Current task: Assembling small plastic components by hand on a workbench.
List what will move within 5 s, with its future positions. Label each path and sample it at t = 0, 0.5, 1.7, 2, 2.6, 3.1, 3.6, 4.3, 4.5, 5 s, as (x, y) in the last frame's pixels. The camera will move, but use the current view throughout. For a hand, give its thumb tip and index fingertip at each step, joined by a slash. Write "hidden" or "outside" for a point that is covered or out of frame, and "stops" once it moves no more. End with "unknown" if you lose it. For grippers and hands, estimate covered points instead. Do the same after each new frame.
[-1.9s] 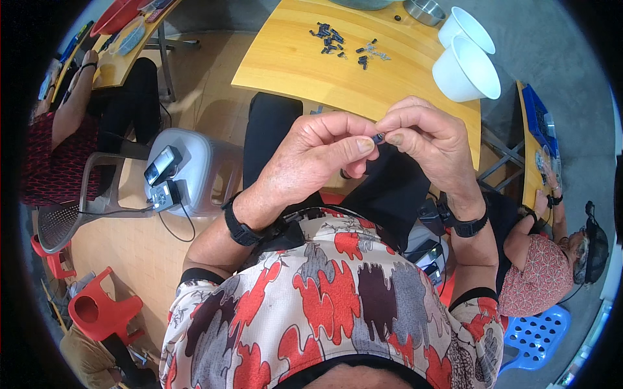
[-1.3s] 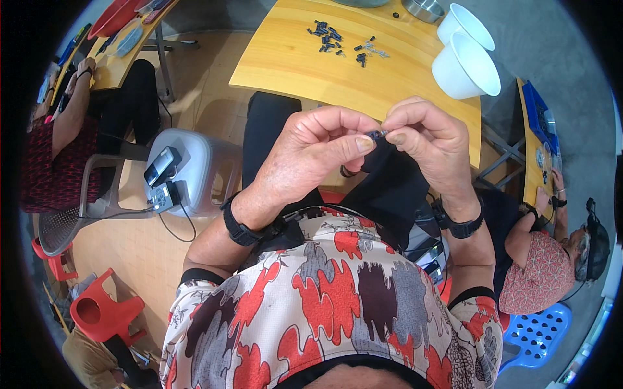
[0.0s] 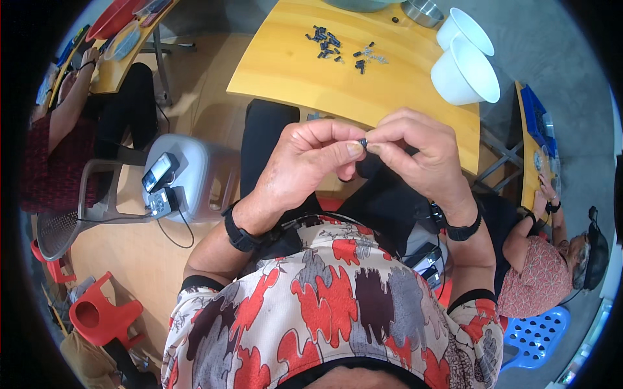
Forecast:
small black plastic housing: (362, 143) (345, 127) (329, 116) (332, 110) (331, 108) (356, 121) (379, 139) (380, 143) (378, 143) (371, 141)
small black plastic cap: hidden hidden hidden hidden hidden (373, 114) (391, 133) (392, 138) (388, 138) (378, 137)
left hand: (354, 146)/(364, 142) (337, 131)/(346, 127) (321, 121)/(330, 117) (320, 115)/(332, 110) (322, 113)/(331, 106) (344, 125)/(356, 120) (363, 143)/(376, 136) (366, 147)/(378, 140) (366, 147)/(377, 140) (361, 144)/(371, 141)
right hand: (376, 146)/(374, 139) (379, 101)/(379, 98) (370, 77)/(373, 77) (377, 79)/(379, 78) (383, 80)/(377, 76) (374, 121)/(377, 106) (390, 141)/(396, 129) (394, 146)/(399, 135) (390, 146)/(396, 135) (377, 147)/(384, 139)

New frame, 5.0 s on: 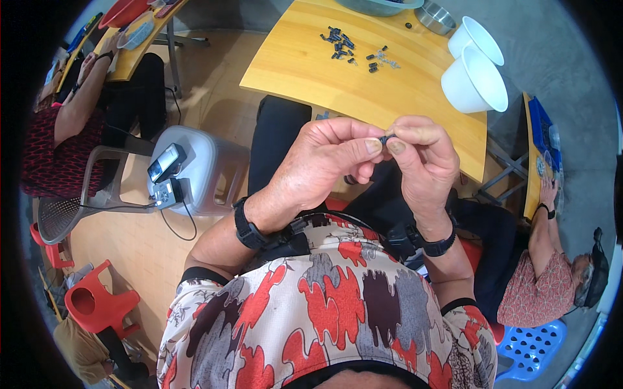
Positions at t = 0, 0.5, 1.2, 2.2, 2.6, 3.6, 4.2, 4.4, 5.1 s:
right hand: (388, 147)/(396, 139) (400, 146)/(401, 136) (402, 141)/(401, 128) (383, 148)/(396, 127) (372, 149)/(393, 125) (371, 142)/(383, 132) (376, 149)/(389, 129) (375, 148)/(386, 128) (377, 142)/(384, 128)

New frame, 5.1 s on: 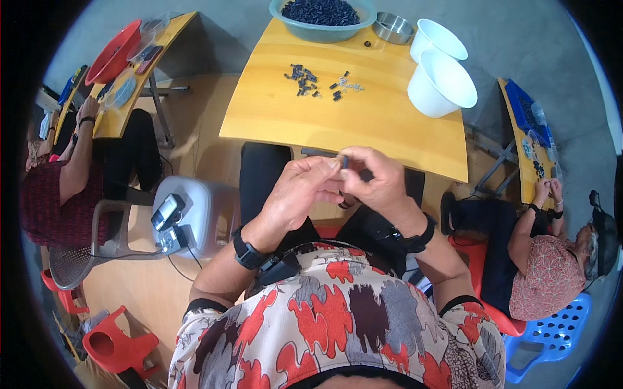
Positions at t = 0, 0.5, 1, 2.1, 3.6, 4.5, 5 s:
small black plastic housing: (345, 161) (456, 60) hidden hidden hidden hidden hidden
small black plastic housing: (346, 74) (346, 74) (346, 74) hidden hidden (322, 152) (319, 146)
left hand: (333, 163)/(346, 168) (320, 155)/(335, 156) (307, 153)/(322, 155) (304, 152)/(316, 154) (319, 142)/(323, 142) (303, 145)/(311, 143) (301, 145)/(309, 139)
right hand: (344, 170)/(347, 155) (457, 66)/(459, 54) (368, 89)/(367, 85) (356, 75)/(357, 74) (328, 143)/(324, 137) (345, 87)/(346, 84) (342, 86)/(344, 85)

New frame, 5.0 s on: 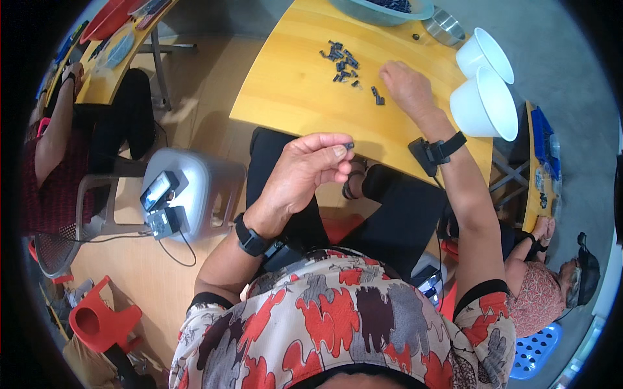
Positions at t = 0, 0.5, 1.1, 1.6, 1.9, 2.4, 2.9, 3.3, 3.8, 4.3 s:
small black plastic housing: (349, 146) (353, 146) (382, 163) (402, 128) (390, 139) (385, 156) (393, 170) (391, 174) (387, 179) (388, 177)
tiny metal spring: hidden (402, 89) (433, 182) (420, 179) (413, 177) (402, 175) (412, 186) (410, 192) hidden hidden
left hand: (337, 150)/(346, 142) (345, 156)/(356, 145) (384, 196)/(393, 180) (402, 155)/(410, 144) (388, 165)/(399, 155) (381, 179)/(392, 167) (390, 192)/(402, 181) (389, 195)/(401, 186) (386, 200)/(398, 192) (383, 197)/(397, 190)
right hand: (383, 80)/(384, 78) (408, 89)/(400, 88) (446, 183)/(432, 176) (438, 136)/(435, 129) (422, 150)/(414, 139) (405, 181)/(402, 170) (413, 194)/(415, 183) (413, 199)/(416, 189) (408, 202)/(410, 195) (404, 202)/(407, 189)

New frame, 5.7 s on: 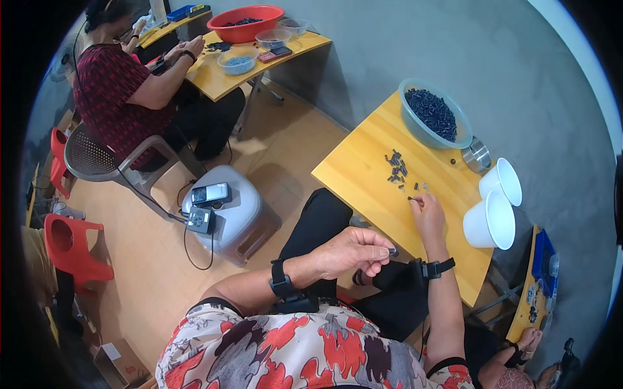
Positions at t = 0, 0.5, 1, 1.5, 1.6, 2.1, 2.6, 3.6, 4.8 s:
small black plastic housing: (392, 252) (398, 256) (407, 263) (412, 262) (408, 260) (408, 257) (404, 253) (418, 266) (393, 240)
small black plastic cap: (411, 198) (421, 204) (432, 222) (435, 223) (433, 220) (436, 223) (434, 222) (434, 263) hidden
left hand: (384, 252)/(391, 253) (391, 257)/(396, 258) (400, 264)/(406, 264) (404, 264)/(409, 264) (398, 261)/(406, 260) (400, 258)/(404, 258) (396, 255)/(403, 254) (410, 266)/(416, 265) (385, 240)/(392, 240)
right hand: (411, 204)/(417, 203) (424, 211)/(426, 212) (433, 228)/(433, 222) (437, 229)/(434, 223) (435, 228)/(432, 223) (436, 229)/(437, 222) (435, 230)/(433, 223) (440, 269)/(439, 258) (433, 201)/(435, 199)

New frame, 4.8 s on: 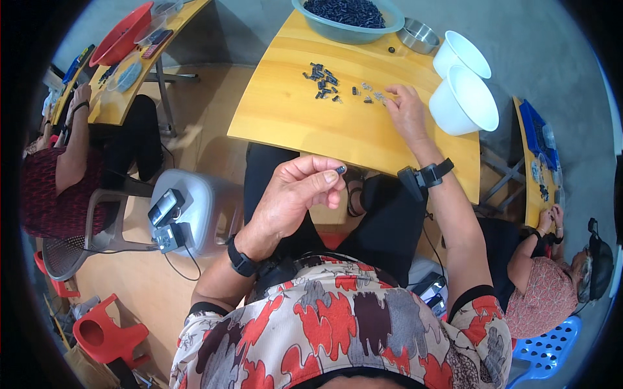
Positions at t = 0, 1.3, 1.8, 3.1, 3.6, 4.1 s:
small black plastic housing: (341, 170) (328, 162) (362, 179) (367, 205) (368, 195) (372, 186)
small black plastic cap: hidden hidden (384, 174) (372, 208) (378, 191) (377, 182)
left hand: (329, 175)/(339, 170) (315, 169)/(327, 162) (348, 184)/(360, 178) (359, 210)/(367, 198) (357, 206)/(367, 195) (359, 191)/(375, 187)
right hand: (384, 101)/(386, 97) (360, 101)/(357, 96) (387, 177)/(384, 167) (377, 207)/(376, 202) (380, 200)/(382, 185) (358, 195)/(380, 178)

